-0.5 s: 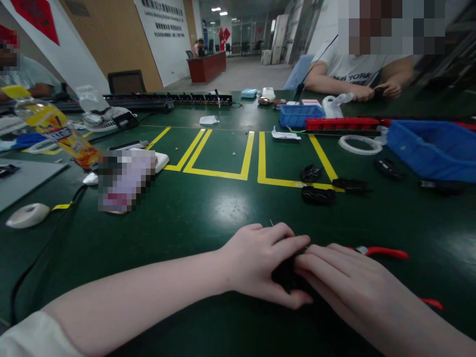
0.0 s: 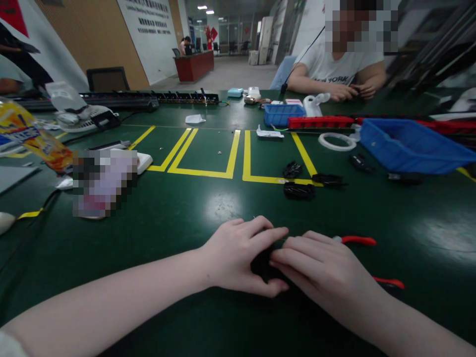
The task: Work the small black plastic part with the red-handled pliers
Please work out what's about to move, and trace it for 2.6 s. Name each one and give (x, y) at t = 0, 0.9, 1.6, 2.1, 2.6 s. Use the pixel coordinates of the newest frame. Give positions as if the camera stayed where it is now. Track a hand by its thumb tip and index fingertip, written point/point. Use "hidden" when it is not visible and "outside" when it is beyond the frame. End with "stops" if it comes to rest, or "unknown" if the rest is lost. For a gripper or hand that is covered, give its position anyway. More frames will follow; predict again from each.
small black plastic part: (265, 265) (262, 227) (258, 229) (268, 235) (279, 240)
red-handled pliers: (348, 244) (328, 244) (341, 232) (352, 241) (369, 244)
left hand: (286, 286)/(289, 230) (275, 242)/(281, 219) (277, 247)/(278, 233) unknown
right hand: (280, 257)/(274, 262) (326, 251)/(315, 238) (333, 246)/(328, 222) (337, 256)/(327, 227) (346, 260)/(338, 227)

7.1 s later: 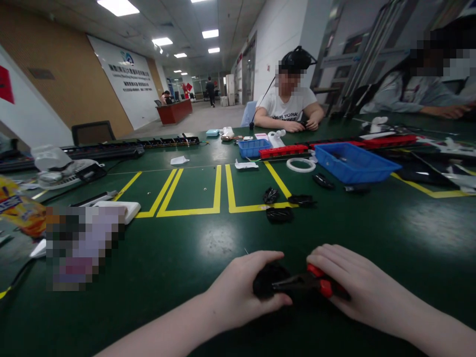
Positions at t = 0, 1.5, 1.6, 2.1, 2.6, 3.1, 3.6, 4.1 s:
small black plastic part: (269, 280) (263, 276) (264, 274) (262, 264) (263, 263) (260, 258) (258, 251) (258, 254)
red-handled pliers: (312, 283) (327, 257) (327, 257) (309, 256) (309, 259) (305, 251) (314, 247) (321, 259)
left hand: (288, 303)/(284, 256) (287, 299)/(268, 285) (284, 293)/(268, 282) (270, 270)/(270, 269) (272, 270)/(272, 266) (267, 263)/(267, 261) (264, 260)/(265, 256) (266, 265)/(269, 259)
right hand: (329, 284)/(302, 265) (321, 268)/(309, 240) (317, 269)/(308, 236) (313, 270)/(299, 239) (323, 280)/(312, 232) (322, 271)/(316, 240) (324, 261)/(320, 236) (332, 275)/(325, 239)

